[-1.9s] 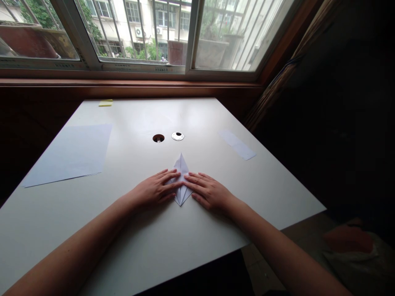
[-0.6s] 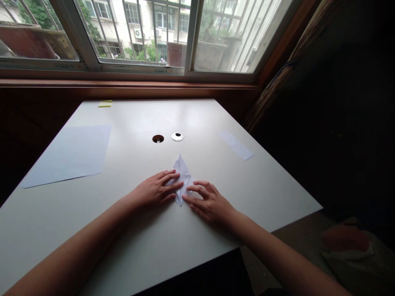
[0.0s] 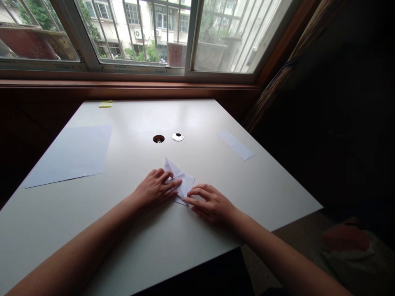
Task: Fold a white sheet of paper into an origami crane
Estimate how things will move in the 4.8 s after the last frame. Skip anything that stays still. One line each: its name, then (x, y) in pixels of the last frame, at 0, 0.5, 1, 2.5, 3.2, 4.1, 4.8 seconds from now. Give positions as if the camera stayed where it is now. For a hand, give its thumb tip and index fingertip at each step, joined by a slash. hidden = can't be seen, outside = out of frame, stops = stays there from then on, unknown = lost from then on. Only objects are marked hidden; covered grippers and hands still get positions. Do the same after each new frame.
left hand: (176, 192)/(182, 181) (175, 187)/(181, 180) (171, 184)/(175, 170) (170, 190)/(177, 172) (157, 168)/(159, 154) (162, 188)/(168, 177) (163, 189)/(169, 183)
right hand: (195, 209)/(184, 200) (194, 209)/(185, 202) (197, 205)/(189, 202) (202, 202)/(194, 200) (202, 202)/(194, 201) (195, 190)/(196, 184) (182, 194)/(177, 185)

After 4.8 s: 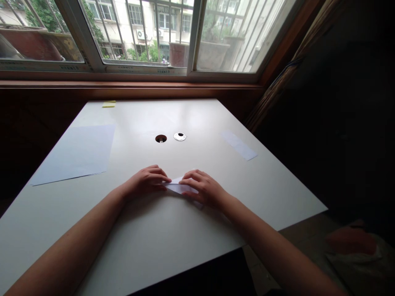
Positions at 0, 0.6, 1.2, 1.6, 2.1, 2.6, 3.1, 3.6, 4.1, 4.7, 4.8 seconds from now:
partly folded white origami paper: (183, 186) (185, 185) (195, 187) (195, 181) (195, 181) (196, 181) (196, 182) (198, 179) (201, 183) (200, 187) (200, 187)
left hand: (166, 189)/(172, 182) (164, 187)/(172, 188) (172, 203)/(187, 203) (176, 203)/(189, 200) (180, 204)/(189, 202) (179, 204)/(189, 203) (178, 207)/(192, 205) (180, 204)/(190, 199) (176, 191)/(182, 184) (176, 188)/(181, 175) (177, 188)/(181, 175)
right hand: (185, 193)/(180, 185) (191, 190)/(182, 188) (200, 195)/(198, 187) (197, 186)/(195, 175) (196, 184)/(197, 180) (198, 185)/(196, 180) (198, 188)/(198, 184) (201, 181)/(197, 170) (197, 181)/(196, 171) (194, 178)/(191, 176) (192, 177)/(190, 175)

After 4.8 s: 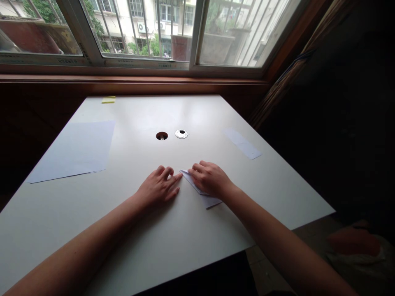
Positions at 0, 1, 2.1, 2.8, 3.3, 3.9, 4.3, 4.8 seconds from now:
partly folded white origami paper: (202, 187) (201, 190) (206, 183) (214, 175) (202, 177) (195, 181) stops
left hand: (178, 188)/(183, 175) (176, 187)/(183, 176) (174, 183)/(179, 177) (177, 192)/(189, 187) (180, 205)/(192, 201) (182, 205)/(195, 194) (180, 204)/(192, 197) (179, 213)/(190, 212)
right hand: (195, 176)/(192, 175) (193, 175)/(194, 178) (186, 182)/(185, 182) (193, 189)/(186, 186) (207, 180)/(205, 170) (198, 194)/(197, 180) (198, 203)/(194, 191) (196, 206)/(194, 195)

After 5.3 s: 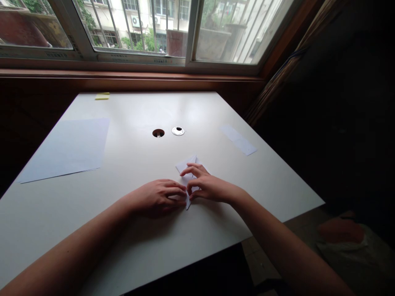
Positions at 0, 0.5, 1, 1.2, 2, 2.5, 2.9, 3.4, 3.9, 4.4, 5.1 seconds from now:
partly folded white origami paper: (190, 178) (190, 177) (190, 176) (190, 176) (191, 177) (192, 177) (193, 176) (191, 176) (191, 176) (184, 174) (180, 170)
left hand: (176, 208)/(189, 207) (176, 209)/(189, 208) (179, 209)/(193, 210) (179, 210)/(193, 209) (181, 212)/(191, 211) (182, 214)/(191, 211) (179, 213)/(191, 212) (180, 214)/(192, 212) (179, 209)/(194, 205) (177, 197)/(191, 192) (178, 192)/(190, 184)
right hand: (191, 197)/(190, 195) (189, 196)/(190, 195) (189, 196)/(191, 195) (189, 196)/(190, 195) (191, 202)/(187, 185) (202, 182)/(197, 169) (204, 179)/(201, 167) (198, 181)/(198, 171) (200, 171)/(200, 167) (195, 173)/(192, 167) (189, 195)/(189, 174)

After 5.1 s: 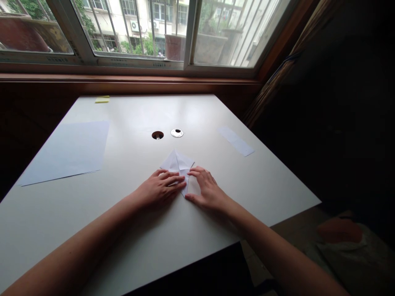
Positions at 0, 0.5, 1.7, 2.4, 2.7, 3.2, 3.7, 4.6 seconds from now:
partly folded white origami paper: (179, 171) (174, 179) (171, 184) (171, 184) (171, 182) (168, 179) stops
left hand: (177, 193)/(189, 185) (177, 194)/(184, 175) (176, 186)/(174, 187) (174, 184)/(174, 186) (174, 182)/(173, 184) (176, 185)/(172, 182) (174, 180)/(172, 181) (174, 181)/(172, 182)
right hand: (188, 196)/(188, 174) (188, 200)/(183, 187) (194, 200)/(184, 191) (199, 203)/(187, 193) (197, 202)/(186, 191) (192, 198)/(182, 187) stops

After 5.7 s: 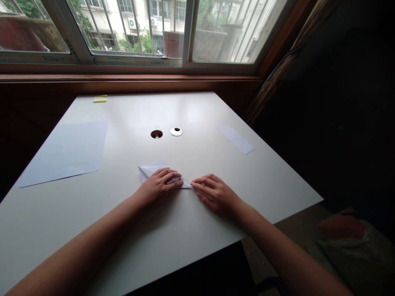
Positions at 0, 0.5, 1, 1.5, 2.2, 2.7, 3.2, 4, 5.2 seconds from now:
left hand: (175, 187)/(185, 184) (173, 185)/(181, 173) (174, 189)/(175, 164) (145, 160)/(146, 148) (150, 167)/(158, 159) (158, 187)/(166, 173) (159, 177)/(167, 174) (158, 175)/(168, 171) (160, 168)/(163, 170)
right hand: (201, 195)/(191, 185) (199, 199)/(189, 189) (190, 203)/(180, 185) (190, 202)/(180, 186) (172, 195)/(163, 179) (174, 182)/(166, 176) (172, 179)/(167, 177) (180, 173)/(177, 173) (175, 169)/(177, 172)

